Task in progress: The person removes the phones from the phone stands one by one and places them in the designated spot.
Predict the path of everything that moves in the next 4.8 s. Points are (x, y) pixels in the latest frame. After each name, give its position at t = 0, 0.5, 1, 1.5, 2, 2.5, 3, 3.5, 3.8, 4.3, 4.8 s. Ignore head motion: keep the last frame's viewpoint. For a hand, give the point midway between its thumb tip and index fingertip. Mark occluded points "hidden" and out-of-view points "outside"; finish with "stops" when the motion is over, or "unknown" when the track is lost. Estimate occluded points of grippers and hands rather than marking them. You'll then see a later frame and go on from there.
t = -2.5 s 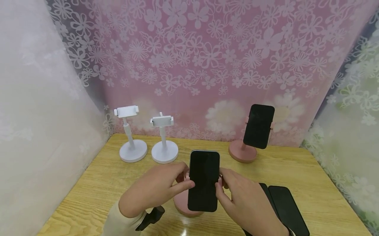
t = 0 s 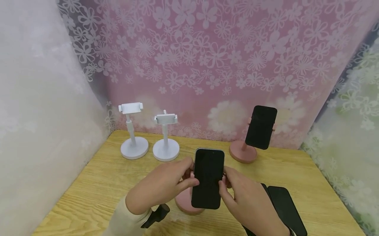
black smartphone with silver-green edge: (208, 178) (208, 179) (210, 179) (206, 179) (207, 181) (210, 180) (211, 181) (213, 183) (214, 184) (214, 186) (217, 190)
left hand: (198, 179) (199, 179) (200, 180) (201, 179) (203, 176) (202, 176) (200, 177) (198, 178) (197, 179) (201, 179) (206, 179)
right hand: (223, 180) (225, 166) (223, 165) (200, 154) (198, 155) (200, 156) (200, 156) (201, 156) (202, 156) (205, 159) (207, 163)

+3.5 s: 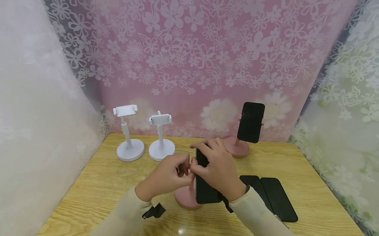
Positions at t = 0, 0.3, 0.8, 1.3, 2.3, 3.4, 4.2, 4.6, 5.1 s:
black smartphone with silver-green edge: (208, 176) (209, 177) (210, 179) (212, 182) stops
left hand: (194, 173) (193, 174) (197, 174) (202, 173) (204, 176) (202, 175) stops
right hand: (196, 152) (197, 152) (199, 154) (202, 158) (200, 159) stops

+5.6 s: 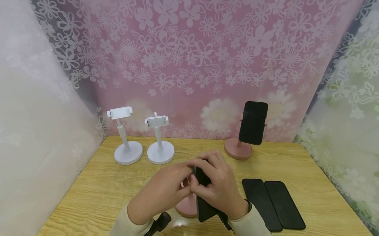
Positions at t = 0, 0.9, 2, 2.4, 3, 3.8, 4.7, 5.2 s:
black smartphone with silver-green edge: (207, 193) (207, 193) (203, 196) (223, 216) (307, 214) (308, 211) stops
left hand: (198, 183) (198, 184) (200, 181) (207, 179) stops
right hand: (194, 168) (194, 168) (198, 175) (216, 195) (288, 187) (292, 185) (292, 186) (268, 171)

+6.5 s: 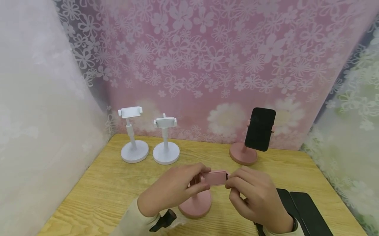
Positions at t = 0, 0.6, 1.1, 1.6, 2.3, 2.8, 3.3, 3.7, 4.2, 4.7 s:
pink phone stand: (196, 195) (196, 195) (197, 195) (199, 191) (208, 155) (206, 149) stops
left hand: (214, 180) (215, 179) (214, 178) (217, 175) (218, 139) (216, 133) (211, 137) (195, 160) (190, 168) (191, 171)
right hand: (233, 185) (226, 174) (225, 176) (233, 169) (246, 162) (239, 164) (232, 169) (228, 171) (219, 173) (219, 176)

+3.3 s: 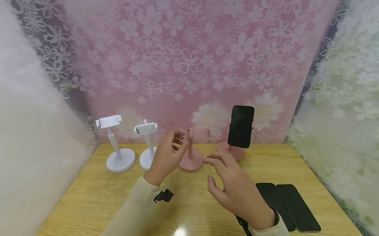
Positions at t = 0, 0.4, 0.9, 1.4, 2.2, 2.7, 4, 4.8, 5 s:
left hand: (191, 139) (174, 164) (171, 172) (172, 175) (172, 177) (170, 177) (175, 188) (173, 194) (173, 193)
right hand: (210, 169) (206, 172) (199, 175) (199, 178) (199, 180) (199, 180) (201, 180) (227, 150) (256, 126)

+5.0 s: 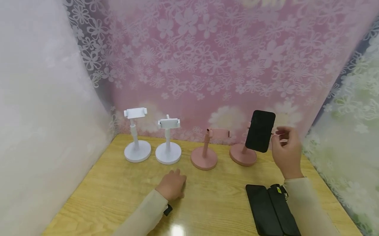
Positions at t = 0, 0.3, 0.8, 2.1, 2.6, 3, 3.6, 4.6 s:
black smartphone: (261, 131) (260, 131) (259, 130) (277, 137) (249, 176) (213, 181) (200, 184) (201, 184)
pink phone stand: (244, 150) (243, 150) (243, 150) (259, 163) (227, 190) (197, 192) (184, 193) (185, 193)
left hand: (188, 189) (188, 189) (188, 189) (197, 183) (197, 172) (194, 171) (192, 174) (193, 179)
right hand: (278, 131) (277, 127) (273, 128) (296, 134) (270, 169) (233, 174) (217, 176) (216, 185)

